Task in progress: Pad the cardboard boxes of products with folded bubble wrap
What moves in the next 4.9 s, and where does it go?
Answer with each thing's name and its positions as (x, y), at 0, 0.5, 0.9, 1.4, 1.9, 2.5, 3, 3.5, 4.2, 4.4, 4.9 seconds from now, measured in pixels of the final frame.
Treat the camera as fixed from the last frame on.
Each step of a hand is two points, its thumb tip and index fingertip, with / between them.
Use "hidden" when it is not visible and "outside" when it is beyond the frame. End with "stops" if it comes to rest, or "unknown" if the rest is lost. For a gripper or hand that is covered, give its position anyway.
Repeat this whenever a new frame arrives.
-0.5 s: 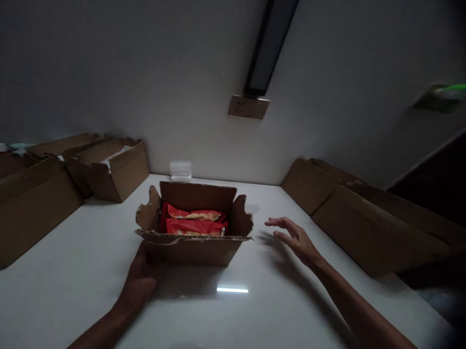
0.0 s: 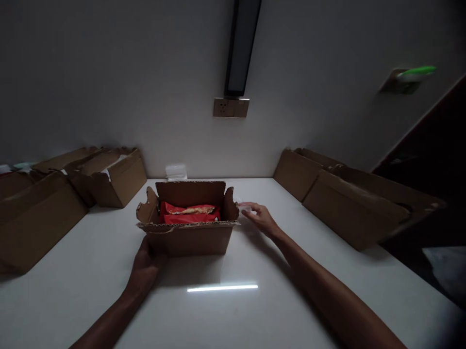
cardboard box with red snack packets: (189, 220) (187, 220) (187, 221) (187, 223) (200, 220) (201, 222) stops
bubble wrap sheet: (239, 206) (248, 231) (244, 233) (245, 232) (251, 233) (253, 281) (252, 279) (253, 300) (257, 312) (281, 255) (202, 219)
left hand: (166, 250)/(159, 232) (164, 250)/(160, 235) (164, 252)/(160, 237) (166, 249)/(159, 236) (171, 252)/(167, 237) (246, 302)/(242, 263) (246, 300)/(244, 265) (238, 294)/(241, 273) (225, 301)/(233, 273) (171, 232)/(169, 206) (160, 247)/(168, 234)
right hand: (241, 210)/(237, 208) (265, 242)/(255, 236) (246, 241)/(238, 222) (242, 262)/(232, 232) (260, 244)/(252, 246) (271, 294)/(258, 276) (268, 303)/(257, 295) (266, 297)/(258, 276) (273, 311)/(267, 300) (289, 262)/(288, 250) (210, 215)/(213, 216)

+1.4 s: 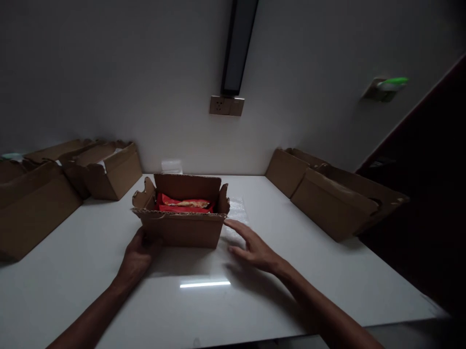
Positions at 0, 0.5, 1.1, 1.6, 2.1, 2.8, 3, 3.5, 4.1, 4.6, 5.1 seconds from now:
cardboard box with red snack packets: (182, 212) (194, 210) (196, 210) (196, 210) (196, 210) (196, 210) (196, 210) (193, 212) stops
bubble wrap sheet: (236, 221) (242, 224) (242, 265) (241, 262) (242, 282) (243, 290) (263, 237) (195, 208) (188, 211) (176, 201) (192, 207)
left hand: (161, 236)/(154, 225) (166, 239)/(162, 226) (234, 282)/(233, 249) (235, 280)/(234, 250) (227, 276)/(231, 259) (215, 277)/(223, 251) (168, 216)/(167, 190) (157, 231)/(165, 218) (157, 230)/(162, 216) stops
right hand: (233, 248)/(224, 222) (249, 234)/(243, 235) (257, 275)/(246, 260) (254, 283)/(245, 277) (252, 278)/(246, 261) (258, 288)/(253, 280) (273, 244)/(273, 235) (204, 205)/(207, 206) (191, 211)/(193, 212) (171, 196)/(178, 193) (195, 206)/(198, 200)

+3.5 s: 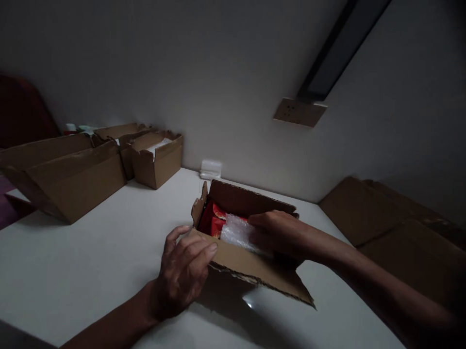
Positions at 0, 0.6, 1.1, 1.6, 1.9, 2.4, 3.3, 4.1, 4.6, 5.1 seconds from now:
cardboard box with red snack packets: (244, 242) (240, 242) (237, 242) (241, 244) (237, 240) (241, 238) (173, 222) (104, 190) stops
bubble wrap sheet: (242, 235) (227, 230) (217, 214) (234, 228) (230, 226) (110, 175) stops
left hand: (200, 256)/(217, 249) (201, 256)/(215, 246) (199, 256)/(213, 245) (200, 257)/(213, 244) (199, 255)/(212, 242) (184, 236)/(174, 204) (137, 254)/(134, 237) (104, 239)/(90, 223) (201, 248)/(202, 229) (217, 248)/(217, 232)
right hand: (254, 233)/(259, 236) (234, 234)/(235, 235) (221, 214)/(227, 211) (243, 231)/(247, 224) (236, 236)/(222, 225) (356, 271)/(343, 262) (209, 237)/(204, 228) (150, 220)/(149, 209) (221, 209)/(219, 205) (214, 168)/(217, 168)

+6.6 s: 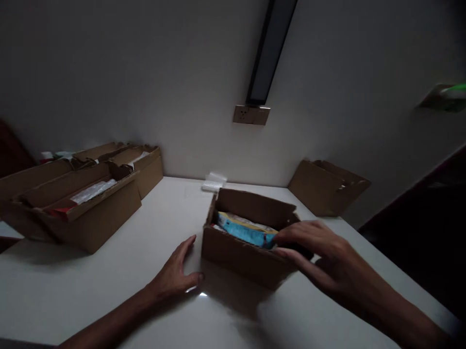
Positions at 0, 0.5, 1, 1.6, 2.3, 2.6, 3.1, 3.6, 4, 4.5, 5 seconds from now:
cardboard box with blue snack packet: (251, 238) (220, 227) (188, 210) (188, 210) (203, 204) (211, 199) (217, 195) stops
bubble wrap sheet: (211, 187) (217, 189) (224, 190) (228, 186) (244, 228) (250, 252) (254, 270) (251, 282) (255, 283) (256, 273) (251, 264)
left hand: (196, 271)/(194, 235) (192, 249)/(184, 226) (169, 227)/(160, 216) (170, 228)/(157, 216) (184, 224)/(175, 212) (194, 218)/(185, 207) (196, 233)/(187, 216) (229, 319)/(237, 269) (227, 299)/(240, 266) (237, 270)/(241, 264) (238, 272)/(236, 251)
right hand: (283, 243)/(279, 243) (258, 238)/(244, 232) (225, 190)/(224, 190) (231, 188)/(232, 188) (249, 240)/(245, 233) (259, 272)/(255, 260) (261, 311)/(251, 284) (263, 315)/(255, 291) (267, 285)/(263, 283) (289, 337)/(280, 323) (261, 298)/(252, 287)

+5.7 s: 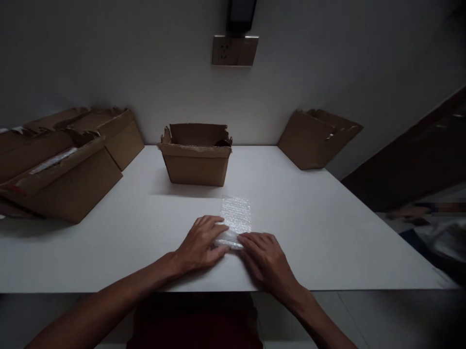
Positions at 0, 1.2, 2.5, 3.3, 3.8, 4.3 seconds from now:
cardboard box with blue snack packet: (196, 155) (196, 155) (197, 186) (188, 179) (204, 192) (212, 187)
bubble wrap sheet: (234, 227) (237, 239) hidden (212, 189) (141, 130) (141, 130)
left hand: (225, 244)/(230, 230) (215, 218)/(215, 198) (159, 200)/(169, 197) (158, 199)/(161, 185) (167, 207)/(163, 189) (181, 224)/(177, 193)
right hand: (245, 253)/(236, 242) (242, 240)/(239, 239) unknown

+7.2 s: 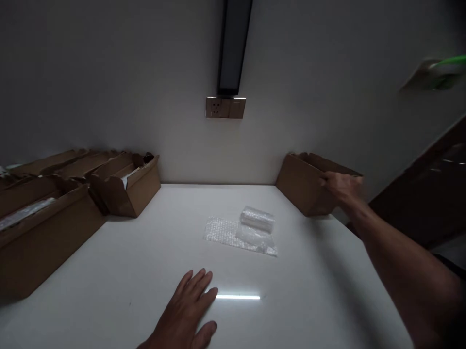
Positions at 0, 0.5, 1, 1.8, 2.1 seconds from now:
cardboard box with white product carton: (315, 183) (305, 216) hidden (165, 253) (173, 245)
left hand: (210, 326)/(222, 291) (208, 328)/(218, 294) outside/(138, 291) (144, 276)/(135, 256) (150, 278)/(138, 255)

